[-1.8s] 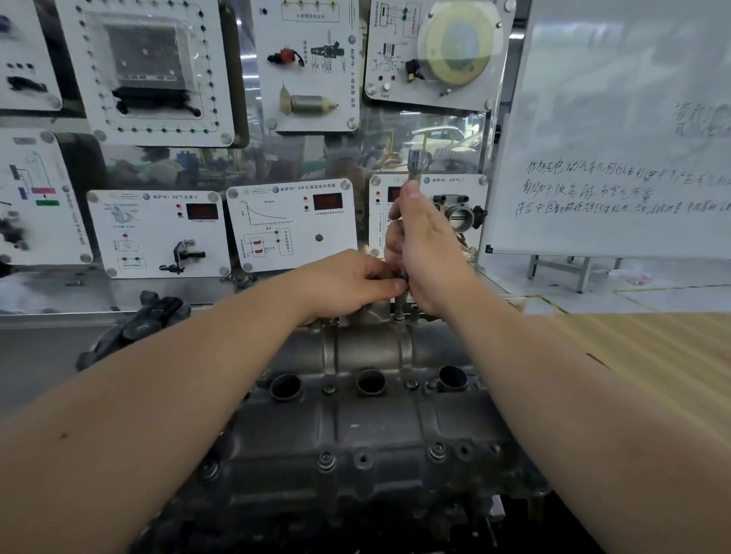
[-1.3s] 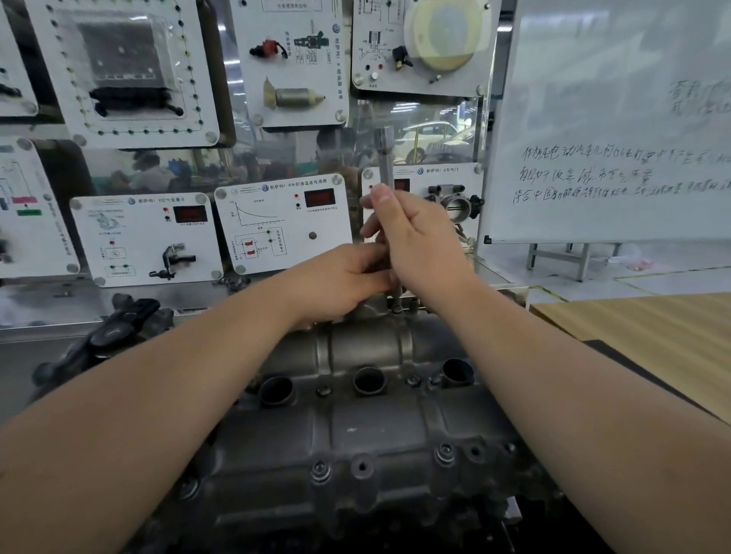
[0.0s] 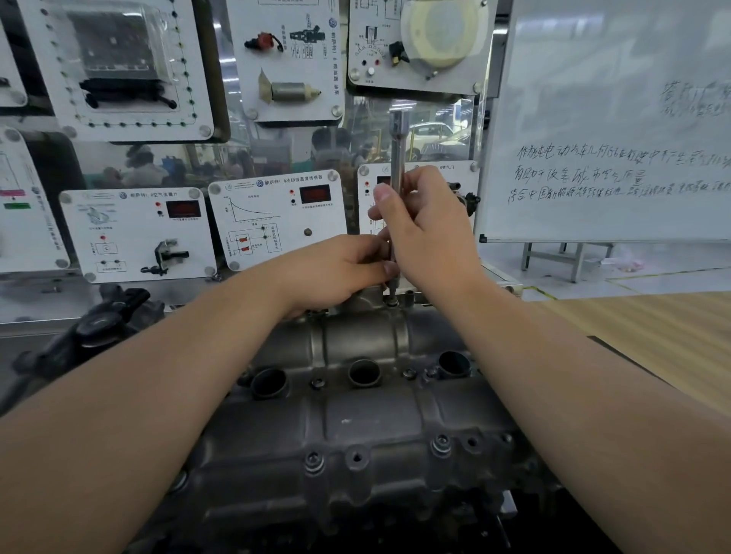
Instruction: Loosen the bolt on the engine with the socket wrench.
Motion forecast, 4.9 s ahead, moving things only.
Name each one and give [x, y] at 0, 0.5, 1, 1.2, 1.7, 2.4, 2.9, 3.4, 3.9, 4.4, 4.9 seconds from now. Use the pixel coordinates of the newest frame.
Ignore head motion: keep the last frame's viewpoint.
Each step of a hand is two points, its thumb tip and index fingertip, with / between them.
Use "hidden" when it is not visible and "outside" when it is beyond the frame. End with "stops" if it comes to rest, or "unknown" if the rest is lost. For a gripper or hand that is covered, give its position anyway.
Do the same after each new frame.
right hand: [380, 184]/[389, 190] [378, 182]/[385, 190] [379, 182]/[380, 200] [376, 187]/[382, 194] [372, 186]/[383, 187] [382, 180]/[385, 196] [379, 180]/[390, 189] [375, 180]/[381, 190] [384, 179]/[379, 209] [386, 178]/[381, 206] [389, 176]/[383, 212]

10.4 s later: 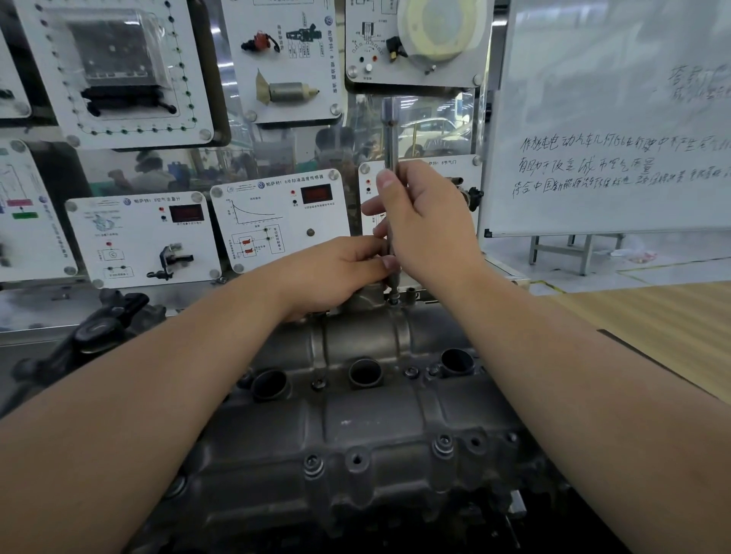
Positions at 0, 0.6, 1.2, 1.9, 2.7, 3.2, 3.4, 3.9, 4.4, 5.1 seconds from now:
left hand: [394, 255]/[397, 267] [391, 253]/[396, 263] [379, 250]/[396, 252] [395, 254]/[400, 264] stops
right hand: [385, 169]/[379, 189] [380, 168]/[374, 187] [383, 169]/[391, 209] [387, 176]/[381, 199] [382, 170]/[382, 186] [384, 170]/[382, 183] [384, 168]/[376, 198] [389, 169]/[381, 188] [386, 171]/[388, 171] [373, 176]/[382, 161]

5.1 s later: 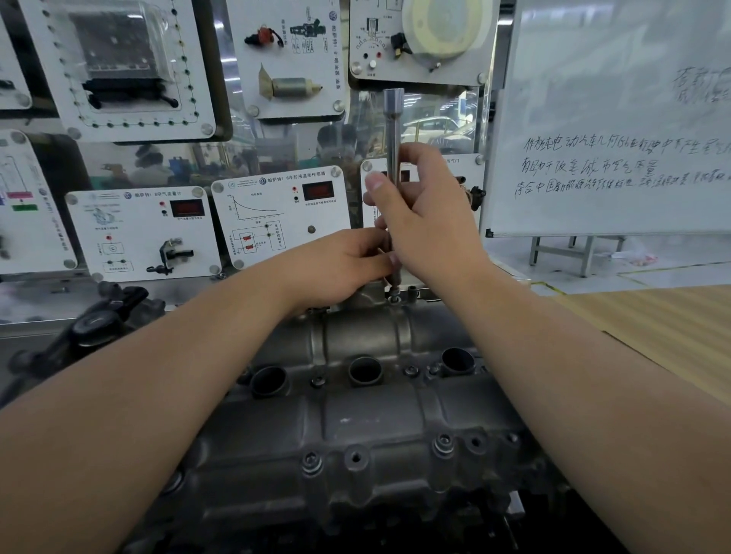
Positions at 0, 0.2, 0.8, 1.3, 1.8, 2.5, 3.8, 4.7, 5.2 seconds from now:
right hand: [376, 172]/[386, 157] [382, 170]/[378, 194] [389, 165]/[381, 192] [391, 166]/[378, 187] [385, 171]/[387, 157] [379, 174]/[379, 173] [383, 165]/[376, 191] [388, 159]/[377, 177] [391, 158]/[376, 182]

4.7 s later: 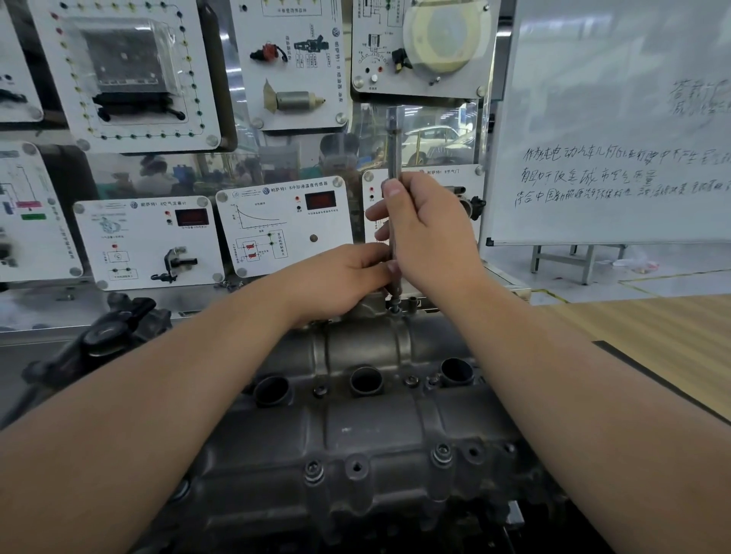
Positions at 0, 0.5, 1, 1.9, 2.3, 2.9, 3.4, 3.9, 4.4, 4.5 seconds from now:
right hand: [388, 175]/[378, 192] [391, 174]/[377, 197] [389, 175]/[381, 192] [384, 178]/[379, 185] [378, 185]/[384, 182] [383, 183]/[376, 198] [390, 181]/[386, 197] [370, 191]/[373, 188] [378, 184]/[382, 193] [386, 182]/[384, 193]

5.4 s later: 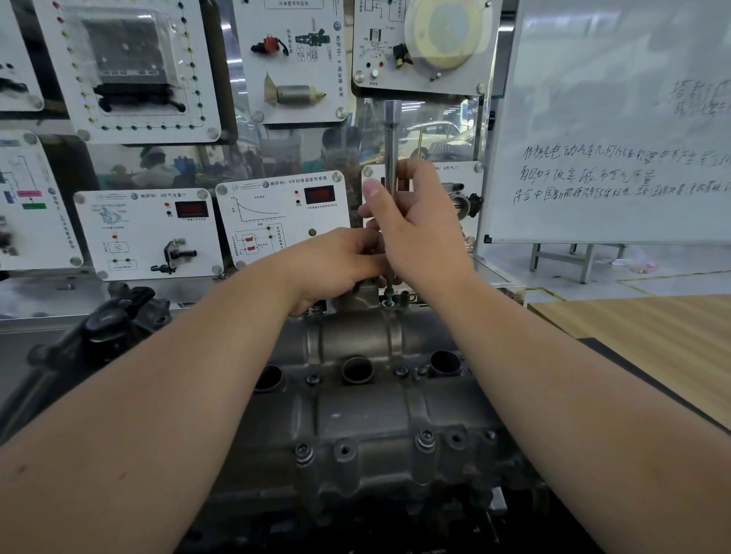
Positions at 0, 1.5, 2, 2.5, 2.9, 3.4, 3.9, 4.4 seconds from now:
right hand: [370, 177]/[379, 174] [376, 175]/[374, 191] [377, 173]/[371, 200] [375, 177]/[378, 166] [385, 177]/[371, 196] [385, 178]/[372, 201] [384, 174]/[370, 201] [387, 172]/[373, 185]

